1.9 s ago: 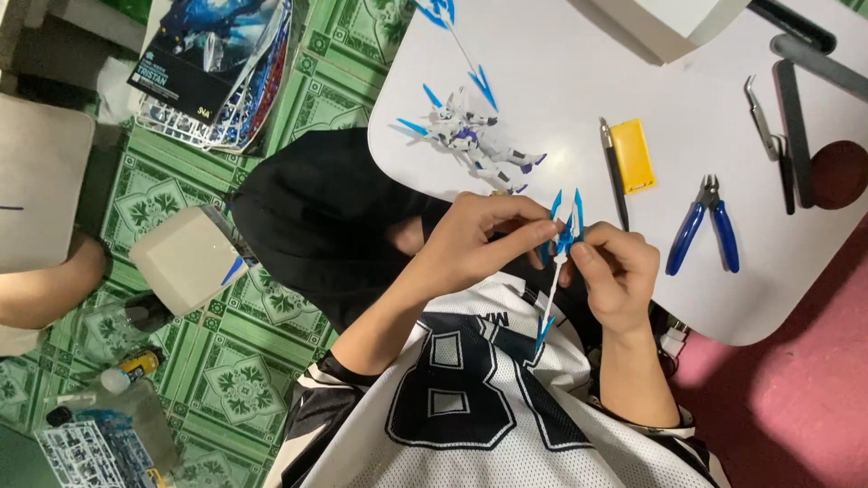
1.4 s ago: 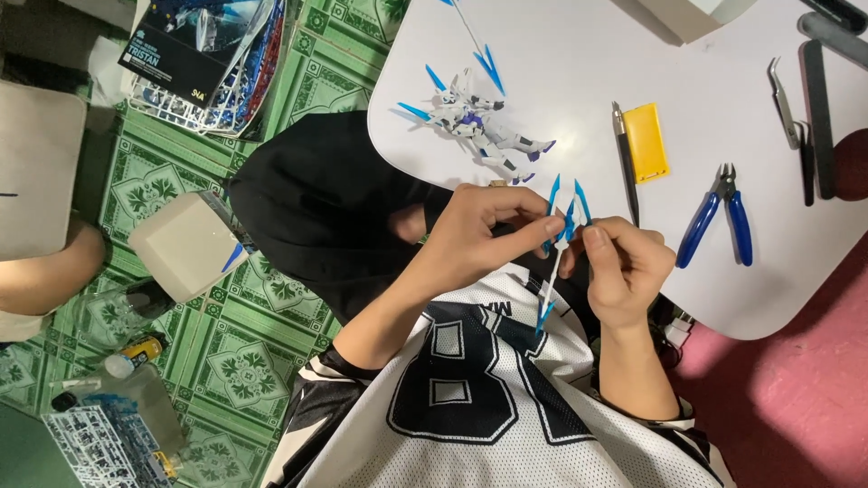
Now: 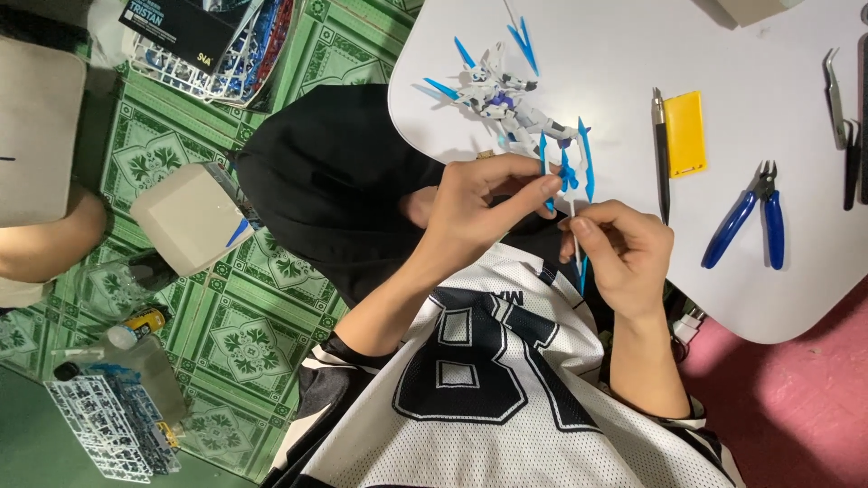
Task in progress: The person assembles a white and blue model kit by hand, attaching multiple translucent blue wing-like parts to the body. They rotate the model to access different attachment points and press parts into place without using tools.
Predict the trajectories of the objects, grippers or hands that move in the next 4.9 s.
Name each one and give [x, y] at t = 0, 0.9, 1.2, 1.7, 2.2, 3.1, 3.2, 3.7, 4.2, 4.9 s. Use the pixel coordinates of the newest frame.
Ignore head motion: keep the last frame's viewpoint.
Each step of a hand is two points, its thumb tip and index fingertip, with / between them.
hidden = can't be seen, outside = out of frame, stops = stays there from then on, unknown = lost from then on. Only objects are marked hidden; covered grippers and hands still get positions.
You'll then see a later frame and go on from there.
white trident with translucent blue blades: [570, 199] [558, 217] [606, 180] [589, 175] stops
white and purple robot model with blue wings: [503, 100] [503, 100] [503, 100] [503, 100] [477, 110] [483, 96] [485, 98] [496, 106] [508, 103] [524, 111]
left hand: [551, 184]/[556, 184] [548, 204]/[545, 217] [497, 169]/[489, 145] [517, 140]/[514, 124] [502, 143]/[508, 130] [495, 140]/[492, 135] [495, 137]/[491, 134] [500, 137]/[496, 134] [506, 144]/[502, 141] [510, 145]/[504, 145]
right hand: [576, 214]/[568, 235] [568, 237]/[562, 252] [608, 194]/[599, 208] [568, 182]/[572, 162] [532, 154]/[533, 145] [536, 169]/[533, 164] [536, 170]/[532, 164] [537, 171]/[538, 166] [546, 170]/[547, 164] [551, 170]/[546, 163]

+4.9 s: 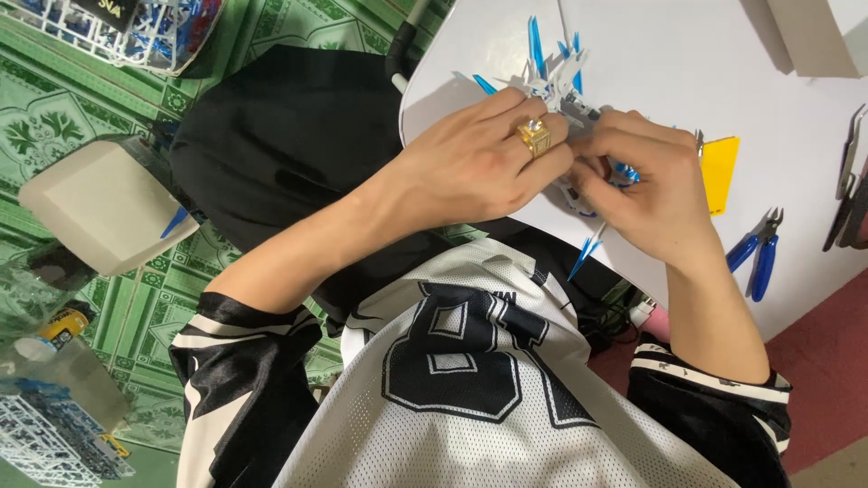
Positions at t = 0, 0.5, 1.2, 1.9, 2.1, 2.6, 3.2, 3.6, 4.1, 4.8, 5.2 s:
white trident with translucent blue blades: [618, 187] [618, 187] [618, 187] [625, 170] [624, 160] [636, 134] [527, 135] [512, 82] [545, 69] [531, 60] [544, 54]
white and purple robot model with blue wings: [570, 114] [565, 103] [571, 105] [523, 69] stops
left hand: [549, 152]/[544, 152] [543, 149]/[548, 144] [552, 152]/[552, 142] [537, 169]/[518, 170] [531, 165]/[522, 162] [473, 173]/[483, 166] [513, 178]/[522, 171] [489, 122]/[498, 111] [503, 115]/[509, 100] [497, 99]/[502, 90] [503, 99]/[502, 83]
right hand: [576, 174]/[573, 167] [558, 177]/[575, 168] [579, 167]/[576, 159] [600, 221]/[617, 222] [598, 214]/[612, 222] [615, 195]/[622, 196] [515, 193]/[523, 198] [571, 96]/[560, 85] [547, 111]/[542, 93] [550, 101]/[543, 80] [549, 101]/[543, 81]

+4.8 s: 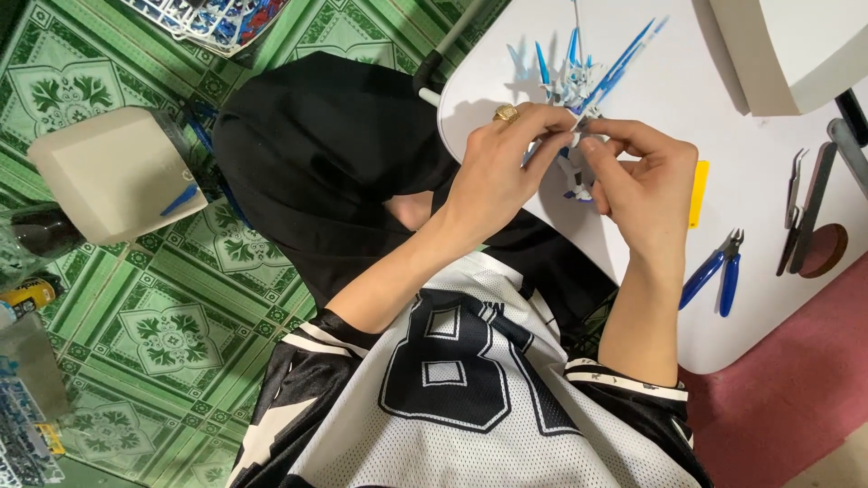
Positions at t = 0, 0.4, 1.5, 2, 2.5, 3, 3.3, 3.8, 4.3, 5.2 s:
white trident with translucent blue blades: [590, 107] [602, 104] [611, 108] [608, 112] [609, 110] [630, 113] [691, 130] [715, 178] [702, 211] [676, 219]
white and purple robot model with blue wings: [574, 117] [574, 117] [574, 117] [574, 117] [574, 117] [582, 117] [606, 135] [615, 179] [620, 225] [600, 229]
left hand: [564, 131]/[575, 124] [570, 131]/[580, 117] [568, 135]/[577, 124] [562, 151]/[558, 141] [557, 151]/[557, 139] [573, 146]/[568, 142] [529, 136]/[513, 149] [596, 200]/[584, 105] [625, 266]/[658, 186] [634, 266]/[644, 184]
right hand: [594, 144]/[590, 127] [591, 144]/[589, 127] [602, 128]/[586, 131] [596, 128]/[589, 133] [584, 143]/[589, 132] [599, 130]/[600, 138] [652, 144]/[655, 162] [670, 191]/[669, 209] [649, 247]/[655, 242] [651, 243]/[665, 246]

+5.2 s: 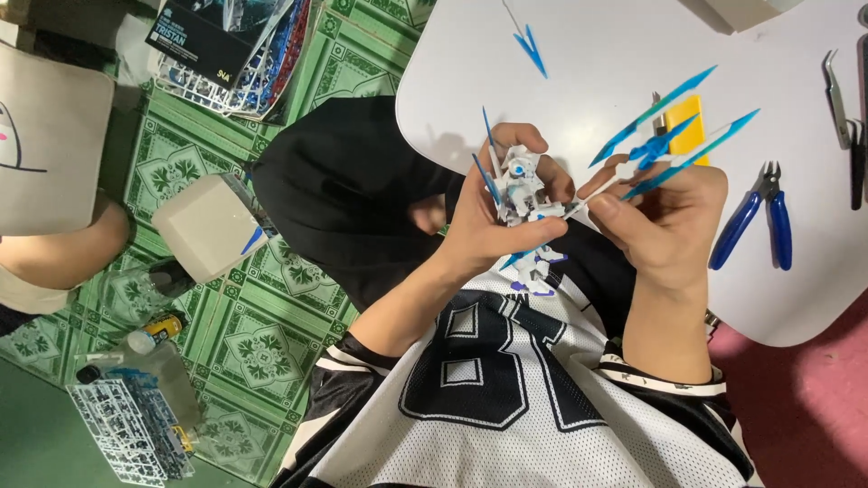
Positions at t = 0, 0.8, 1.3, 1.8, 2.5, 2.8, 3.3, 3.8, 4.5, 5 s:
white trident with translucent blue blades: [625, 171] [615, 166] [609, 159] [593, 160] [488, 136] [485, 139] [508, 139] [539, 149] [552, 165] [555, 166]
white and purple robot model with blue wings: [525, 201] [528, 210] [525, 209] [511, 207] [436, 186] [431, 185] [447, 188] [471, 196] [479, 221] [483, 227]
tiny white plastic part: hidden hidden hidden hidden hidden hidden [574, 190] [546, 201] hidden hidden
left hand: [558, 230]/[541, 149] [558, 247]/[550, 163] [533, 233]/[541, 170] [529, 231]/[520, 167] [429, 196]/[430, 141] [427, 193]/[428, 141] [447, 198]/[450, 147] [486, 217]/[476, 158] [506, 252]/[488, 181] [509, 255]/[495, 195]
right hand: [608, 202]/[624, 201] [604, 204]/[601, 177] [600, 196]/[593, 183] [576, 189]/[571, 193] [548, 157]/[560, 173] [520, 158]/[520, 153] [580, 190]/[575, 182] [547, 208]/[557, 189] [540, 214]/[546, 206] [539, 225]/[546, 213]

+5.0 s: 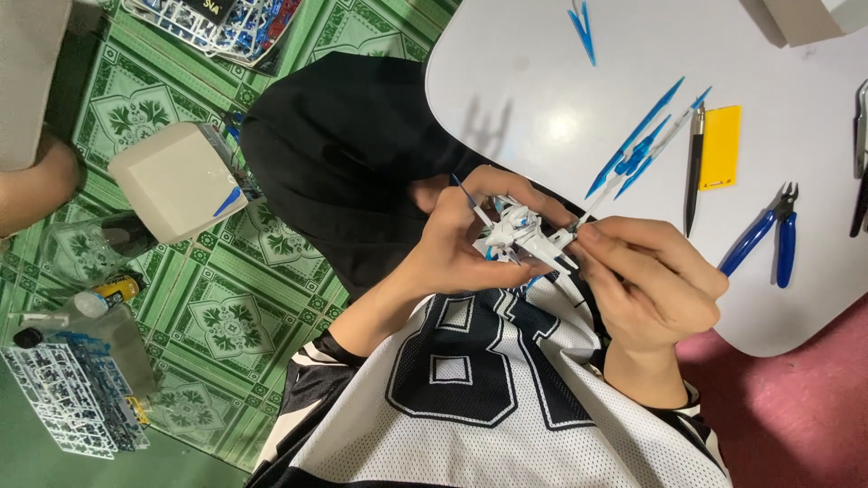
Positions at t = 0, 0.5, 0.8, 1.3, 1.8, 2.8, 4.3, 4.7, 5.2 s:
white trident with translucent blue blades: [610, 183] [621, 192] [630, 207] [624, 212] [619, 215] [627, 225] [616, 198] [614, 203] [609, 218]
white and purple robot model with blue wings: [518, 237] [523, 241] [525, 243] [531, 236] [533, 234] [539, 245] [538, 243] [536, 254] [535, 262]
left hand: [545, 272]/[542, 207] [550, 282]/[548, 211] [548, 285]/[553, 222] [557, 270]/[563, 194] [554, 263]/[569, 192] [553, 274]/[575, 204] [557, 279]/[568, 209] [552, 293]/[559, 224] [550, 299]/[559, 239]
right hand: [575, 241]/[589, 231] [586, 238]/[601, 231] [587, 248]/[614, 239] [574, 247]/[585, 229] [579, 248]/[579, 233] [585, 263]/[581, 245] [600, 242]/[576, 239] [620, 236]/[592, 224] [605, 241]/[588, 251]

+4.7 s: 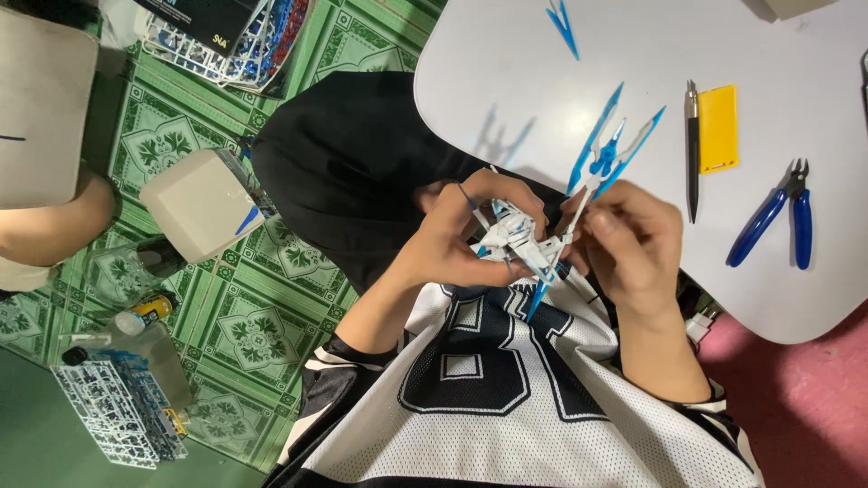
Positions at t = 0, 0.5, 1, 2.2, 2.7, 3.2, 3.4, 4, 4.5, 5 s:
white trident with translucent blue blades: [593, 183] [587, 198] [588, 185] [604, 149] [610, 156] [610, 125] [593, 122] [556, 163] [575, 178] [533, 166]
white and purple robot model with blue wings: [514, 237] [513, 245] [516, 236] [527, 184] [528, 184] [531, 127] [527, 96] [520, 112] [529, 127] [520, 117]
left hand: [533, 274]/[532, 206] [531, 280]/[534, 220] [533, 271]/[533, 213] [539, 214]/[547, 134] [540, 218]/[550, 137] [521, 158]/[543, 55] [522, 136]/[543, 29] [485, 131]/[546, 60] [503, 127]/[546, 70] [476, 151]/[478, 128]
right hand: [601, 214]/[575, 206] [584, 220]/[571, 233] [578, 234]/[571, 243] [650, 135]/[652, 114] [640, 136]/[622, 113] [622, 108]/[611, 101] [612, 110]/[604, 104] [612, 113]/[613, 76] [544, 126]/[539, 98] [541, 105]/[547, 80]

